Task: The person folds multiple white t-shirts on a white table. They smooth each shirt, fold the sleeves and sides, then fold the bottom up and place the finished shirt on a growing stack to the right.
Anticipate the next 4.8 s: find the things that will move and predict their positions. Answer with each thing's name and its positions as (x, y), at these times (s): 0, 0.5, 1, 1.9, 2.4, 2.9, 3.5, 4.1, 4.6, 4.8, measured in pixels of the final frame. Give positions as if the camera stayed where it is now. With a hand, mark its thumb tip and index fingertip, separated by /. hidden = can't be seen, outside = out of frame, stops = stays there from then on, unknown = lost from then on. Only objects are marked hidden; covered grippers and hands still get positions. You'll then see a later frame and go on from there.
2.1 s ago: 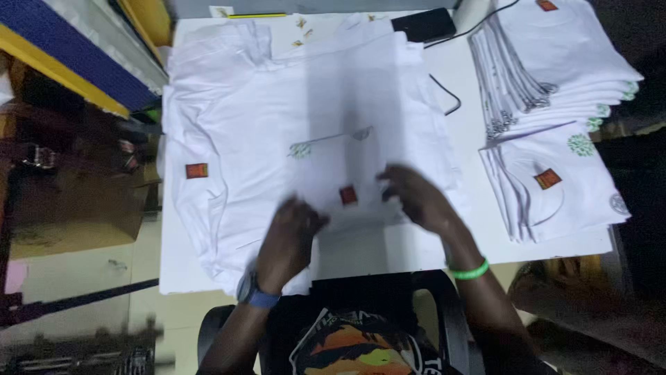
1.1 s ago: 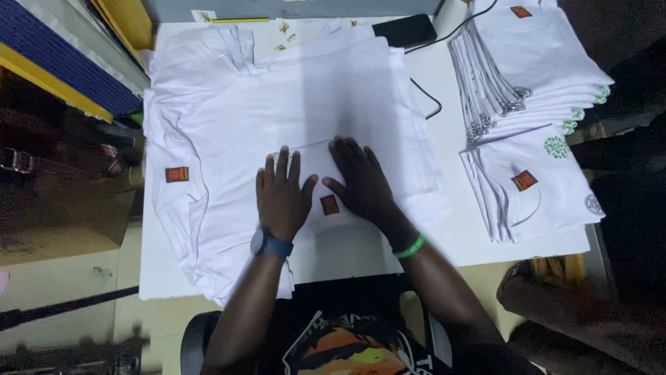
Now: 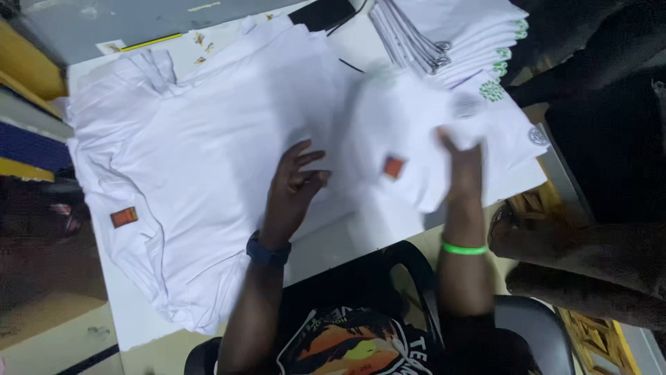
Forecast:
white t-shirt with green logo: (411, 138) (490, 133) (497, 128) stops
white t-shirt with green lettering: (229, 172) (229, 172) (229, 172) (217, 169) (217, 163) (216, 160) (208, 165) (211, 162) stops
left hand: (324, 171)/(310, 142) (321, 198)/(317, 180) (266, 236)/(263, 215) (272, 231)/(271, 224) (254, 234)/(253, 221) (151, 286)/(143, 274) (153, 269)/(148, 252) (138, 291)/(137, 266) (177, 321)/(182, 300) (144, 314)/(133, 298)
right hand: (428, 123)/(469, 128) (511, 136)/(540, 133) (334, 195)/(329, 178) (299, 214)/(303, 205) (340, 176)/(327, 158) (383, 154)/(376, 151) (379, 167)/(372, 165) (380, 169)/(373, 167) (385, 172)/(378, 171) (383, 171)/(379, 170)

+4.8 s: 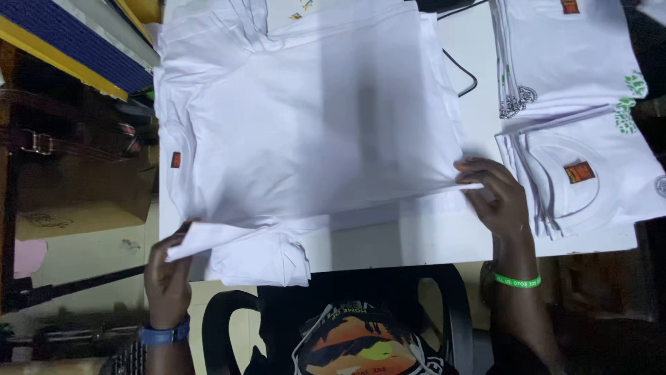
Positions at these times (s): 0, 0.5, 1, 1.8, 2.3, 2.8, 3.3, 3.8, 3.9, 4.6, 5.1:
left hand: (190, 254)/(185, 237) (175, 238)/(166, 224) (190, 161)/(165, 142) (190, 206)/(177, 193) (187, 191)/(180, 175) (178, 143)/(177, 135) (208, 151)/(169, 117) (216, 145)/(195, 129) (220, 145)/(199, 129) (180, 188)/(187, 180) (172, 188)/(181, 184)
right hand: (465, 186)/(459, 182) (455, 197)/(453, 185) (434, 137)/(451, 123) (455, 167)/(467, 148) (456, 146)/(468, 133) (239, 152)/(234, 126) (232, 157)/(223, 130) (256, 119)/(263, 114) (259, 120)/(262, 114) (261, 184)/(252, 183) (265, 198)/(261, 192)

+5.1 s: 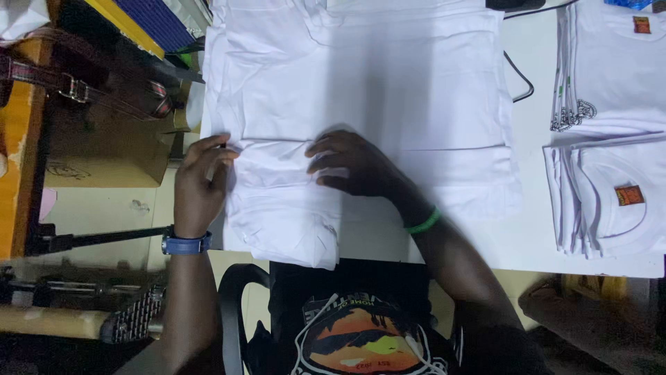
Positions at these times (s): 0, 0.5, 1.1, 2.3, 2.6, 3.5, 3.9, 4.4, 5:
white t-shirt with green lettering: (366, 125) (358, 118) (361, 118) (365, 130) (358, 132) (357, 137) (361, 133) (367, 132) (356, 133)
left hand: (223, 158)/(234, 155) (247, 65)/(238, 57) (233, 51)/(226, 40) (239, 94)/(226, 91) (233, 88)/(226, 92) (237, 123)/(238, 125) (243, 102)/(236, 106) (246, 116)/(229, 94) (436, 191)/(440, 173)
right hand: (313, 181)/(311, 175) (469, 54)/(469, 25) (472, 57)/(478, 43) (487, 114)/(486, 101) (418, 106)/(414, 96) (302, 122)/(304, 115) (300, 111)/(312, 116) (310, 113)/(315, 111) (478, 84)/(480, 68)

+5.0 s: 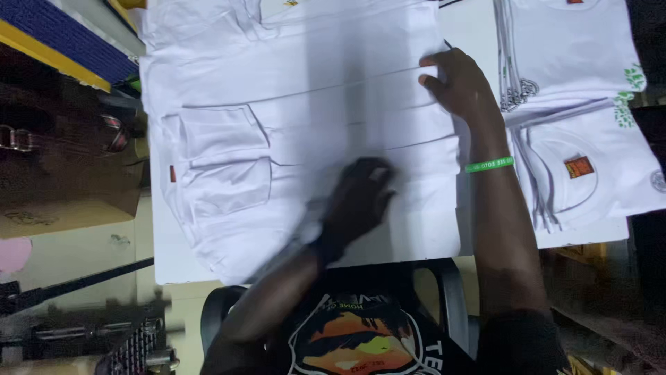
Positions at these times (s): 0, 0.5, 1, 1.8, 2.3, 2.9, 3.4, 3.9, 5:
white t-shirt with green lettering: (312, 144) (318, 145) (291, 150) (256, 160) (272, 154) (278, 152) (313, 151) (274, 155) (336, 130)
left hand: (392, 193)/(393, 175) (456, 170)/(463, 162) (377, 176)/(379, 150) (278, 203)/(257, 180) (325, 195)/(343, 178) (363, 199)/(370, 176) (397, 200)/(402, 198) (249, 201)/(231, 200) (284, 173)/(295, 166)
right hand: (422, 79)/(421, 63) (426, 77)/(437, 64) (379, 64)/(377, 46) (262, 110)/(263, 98) (329, 92)/(329, 85) (334, 99)/(343, 87) (389, 88)/(389, 78) (260, 88)/(251, 75) (388, 143)/(384, 133)

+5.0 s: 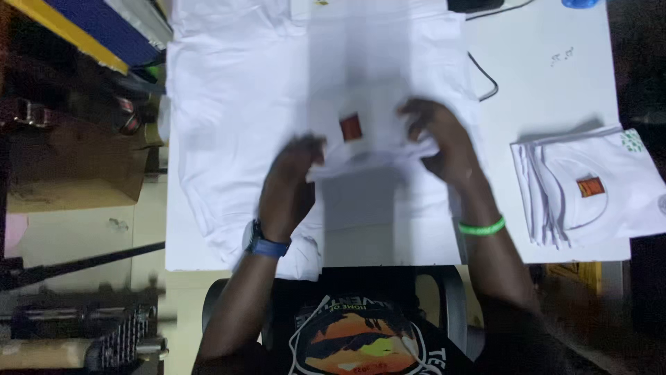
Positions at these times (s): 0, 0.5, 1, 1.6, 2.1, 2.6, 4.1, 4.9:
white t-shirt with green lettering: (366, 130) (350, 138) (426, 140) (597, 196) (604, 182) (605, 189) stops
white t-shirt with green print: (297, 120) (297, 120) (297, 120) (297, 120) (297, 120) (297, 120) (336, 133) (332, 124)
left hand: (311, 168)/(323, 162) (322, 127)/(289, 117) (435, 104)/(412, 98) (604, 147)/(629, 116) (537, 154)/(545, 134) (331, 242)/(329, 207) (199, 220)/(183, 196) (185, 175)/(175, 158)
right hand: (412, 147)/(410, 138) (383, 118)/(410, 103) (491, 141)/(505, 117) outside (619, 173)/(650, 163) (375, 231)/(374, 193) (485, 179)/(483, 170) (466, 140)/(473, 117)

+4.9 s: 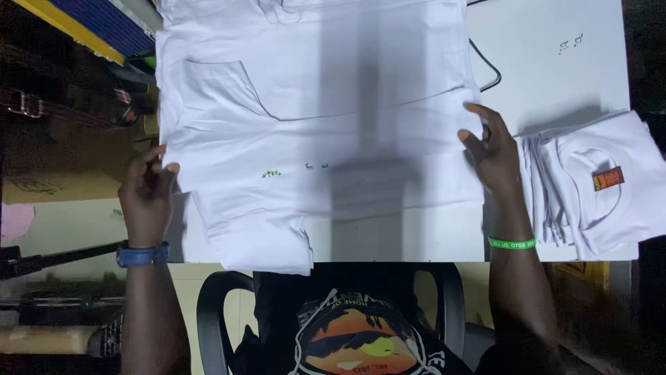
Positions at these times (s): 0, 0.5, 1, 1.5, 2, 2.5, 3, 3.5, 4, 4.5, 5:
left hand: (173, 166)/(163, 149) (178, 168)/(170, 155) (206, 104)/(185, 106) (196, 97)/(183, 94) (181, 171)/(193, 155) (181, 150)/(179, 148) (157, 148)/(160, 142) (190, 35)/(179, 39) (182, 37)/(178, 34) (171, 34)/(173, 27) (183, 36)/(177, 25)
right hand: (460, 132)/(468, 108) (470, 155)/(472, 149) (453, 131)/(453, 121) (449, 109)/(448, 101) (296, 149)/(292, 126) (260, 152)/(257, 146) (310, 111)/(308, 98) (433, 18)/(428, 1) (435, 24)/outside (442, 25)/(442, 16) (445, 86)/(440, 82)

